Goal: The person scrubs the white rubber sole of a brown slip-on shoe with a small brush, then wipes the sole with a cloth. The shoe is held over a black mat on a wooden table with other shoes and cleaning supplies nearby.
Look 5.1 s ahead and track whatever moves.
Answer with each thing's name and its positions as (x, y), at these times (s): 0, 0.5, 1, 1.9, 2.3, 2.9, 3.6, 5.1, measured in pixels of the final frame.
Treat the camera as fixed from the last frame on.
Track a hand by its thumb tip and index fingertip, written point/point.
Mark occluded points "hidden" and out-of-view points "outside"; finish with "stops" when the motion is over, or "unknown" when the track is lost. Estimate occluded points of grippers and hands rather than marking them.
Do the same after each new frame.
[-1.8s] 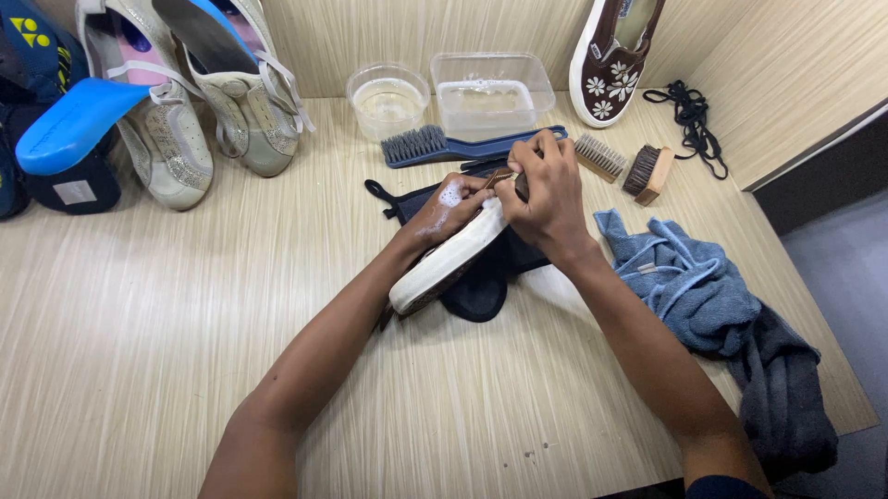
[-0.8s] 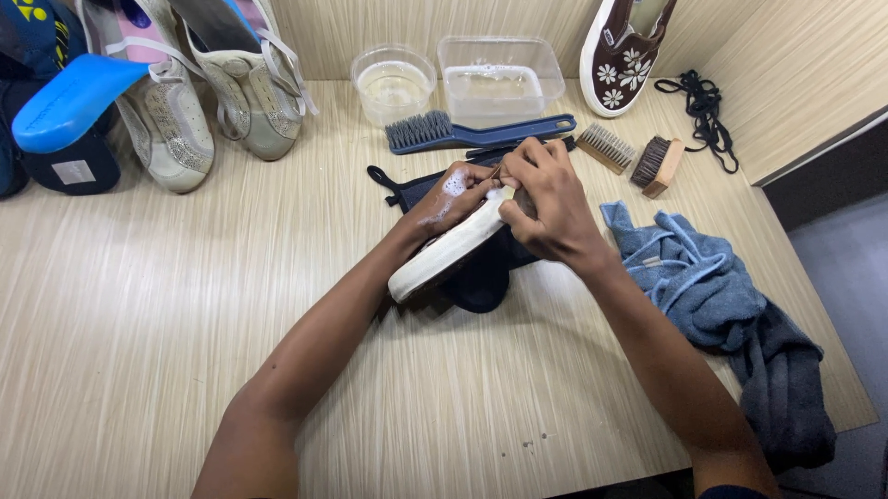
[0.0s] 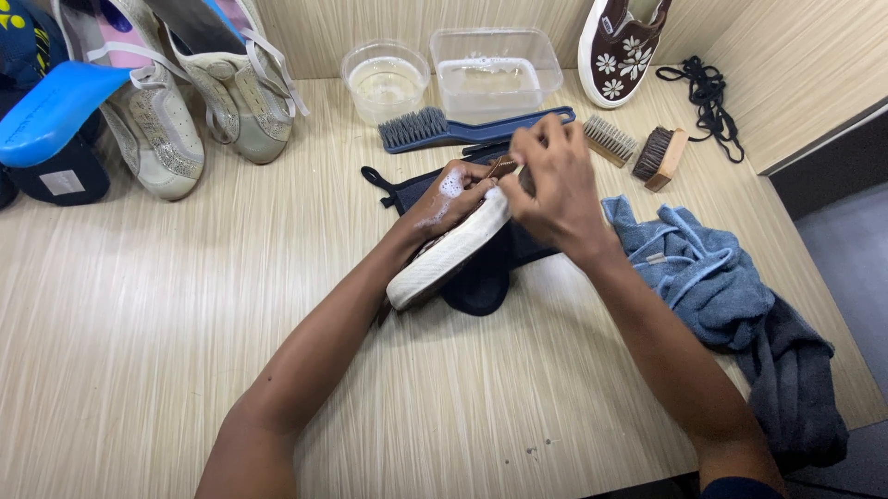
small dark-backed scrub brush with pale bristles: (524, 179) (546, 154) (546, 161) (551, 145) (548, 157) (551, 154) (550, 160) (531, 150)
left hand: (497, 182)/(498, 198) (503, 175)/(479, 195) (494, 180)/(495, 198) (503, 177)/(477, 197) (504, 178)/(473, 196) (502, 179)/(473, 196) (502, 180)/(477, 198) (515, 205)/(492, 203)
right hand: (511, 186)/(525, 169) (532, 148)/(542, 148) (530, 168)/(541, 161) (547, 134)/(554, 142) (544, 125)/(549, 146) (551, 138)/(553, 137) (545, 132)/(550, 150) (503, 156)/(529, 142)

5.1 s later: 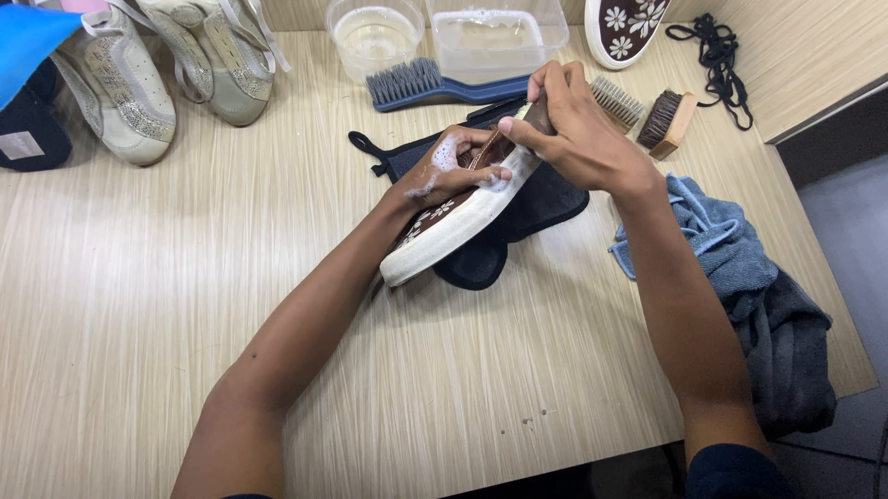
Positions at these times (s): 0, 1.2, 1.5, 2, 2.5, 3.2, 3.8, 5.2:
small dark-backed scrub brush with pale bristles: (534, 115) (545, 117) (540, 124) (559, 105) (561, 108) (557, 108) (536, 124) (548, 124)
left hand: (515, 175)/(490, 173) (507, 172)/(513, 168) (510, 177)/(516, 170) (509, 173)/(509, 172) (510, 180)/(511, 176) (509, 181)/(513, 176) (511, 192)/(519, 174) (509, 195)/(527, 165)
right hand: (503, 121)/(531, 106) (557, 77)/(555, 100) (503, 145)/(541, 113) (532, 111)/(559, 101) (540, 114)/(563, 101) (532, 112)/(564, 103) (511, 132)/(550, 112) (524, 138)/(557, 120)

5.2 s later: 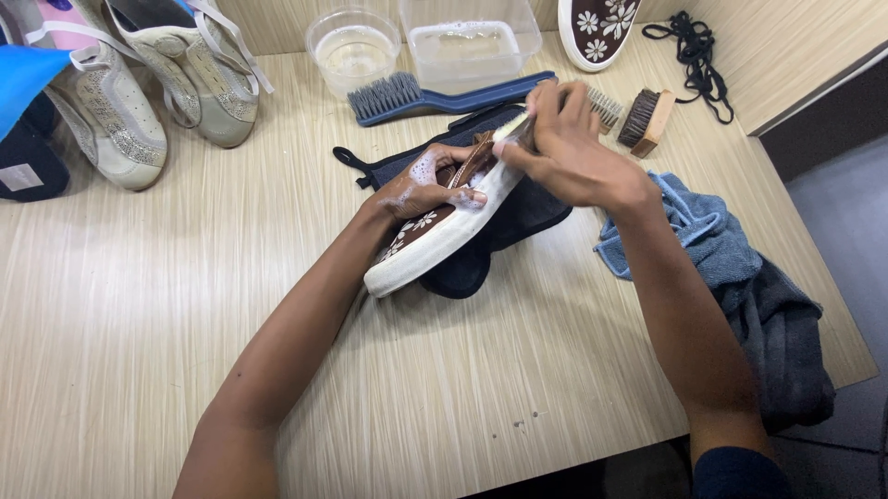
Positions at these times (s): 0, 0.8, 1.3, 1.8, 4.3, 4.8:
brown floral slip-on shoe with white sole: (447, 223) (448, 210) (440, 209) (444, 212) (461, 144) (461, 142)
small dark-backed scrub brush with pale bristles: (520, 130) (538, 106) (542, 140) (535, 156) (453, 30) (473, 28)
left hand: (489, 201)/(506, 171) (477, 180)/(453, 181) (475, 165)/(479, 182) (421, 172)/(425, 161) (447, 184)/(435, 142) (446, 182)/(434, 139)
right hand: (497, 145)/(530, 126) (510, 117)/(559, 90) (528, 143)/(504, 83) (518, 197)/(472, 103) (456, 52)/(475, 18) unknown

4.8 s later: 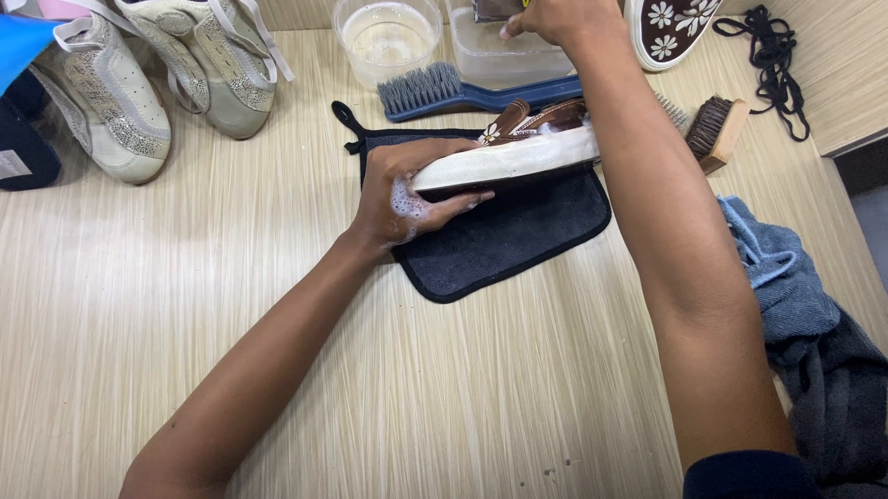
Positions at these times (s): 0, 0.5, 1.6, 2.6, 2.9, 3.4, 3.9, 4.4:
brown floral slip-on shoe with white sole: (513, 152) (527, 140) (559, 125) (521, 152) (516, 153) (511, 160) stops
small dark-backed scrub brush with pale bristles: (531, 12) (583, 14) (491, 210) (590, 130) (583, 127) (571, 143) (557, 176) (552, 170)
left hand: (492, 197)/(483, 147) (495, 186)/(484, 134) (501, 212)/(495, 171) stops

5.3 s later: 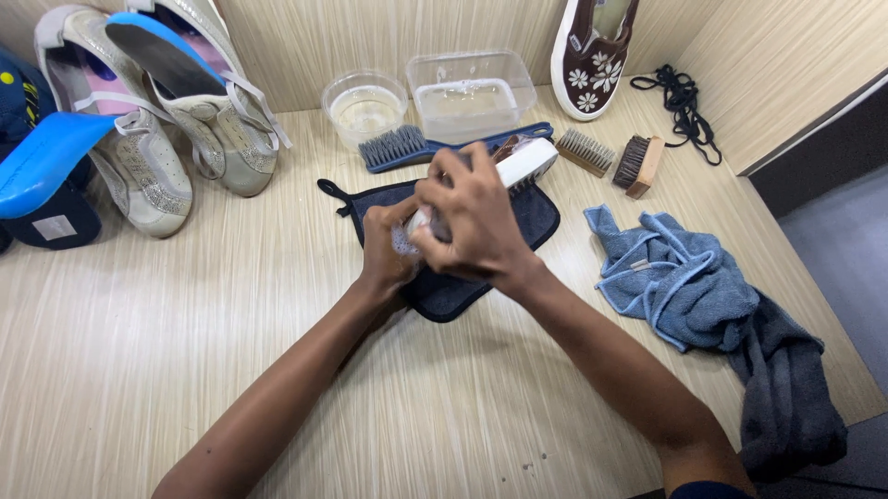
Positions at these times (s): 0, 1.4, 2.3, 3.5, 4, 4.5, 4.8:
brown floral slip-on shoe with white sole: (511, 166) (457, 212) (451, 216) (456, 227) (450, 234) (458, 226) (453, 233)
small dark-backed scrub brush with pale bristles: (436, 222) (480, 192) (480, 207) (486, 221) (473, 239) (485, 219) (477, 234)
left hand: (449, 232)/(435, 214) (462, 238)/(450, 216) (463, 244)/(449, 220) (462, 259)/(451, 233) (462, 258)/(451, 237) stops
right hand: (424, 225)/(439, 211) (461, 190)/(476, 189) (457, 209)/(472, 201) (467, 233)/(478, 222) (458, 238)/(470, 228) (466, 234)/(479, 224) (457, 242)/(471, 231)

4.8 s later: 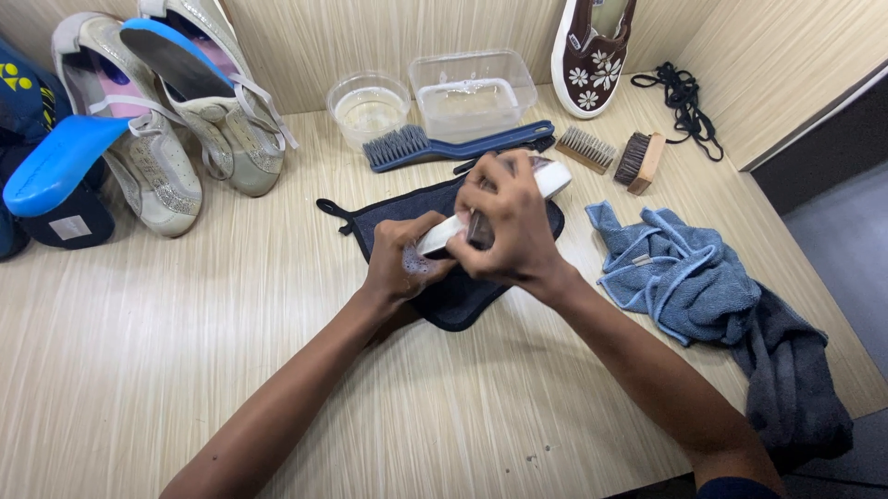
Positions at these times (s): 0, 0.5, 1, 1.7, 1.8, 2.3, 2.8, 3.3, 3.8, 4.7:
brown floral slip-on shoe with white sole: (455, 227) (453, 225) (480, 223) (483, 203) (479, 213) (487, 213) (487, 224) (471, 225) stops
small dark-backed scrub brush with pale bristles: (479, 227) (482, 198) (518, 206) (538, 177) (514, 209) (535, 179) (527, 190) (503, 231) (497, 203) (504, 197)
right hand: (459, 236)/(473, 225) (458, 218)/(473, 206) (497, 211)/(511, 204) (514, 182)/(527, 182) (499, 203)/(512, 200) (509, 186)/(524, 185) (504, 190)/(517, 191) (492, 214)/(503, 205) (488, 189)/(501, 185) (492, 204)/(506, 202)

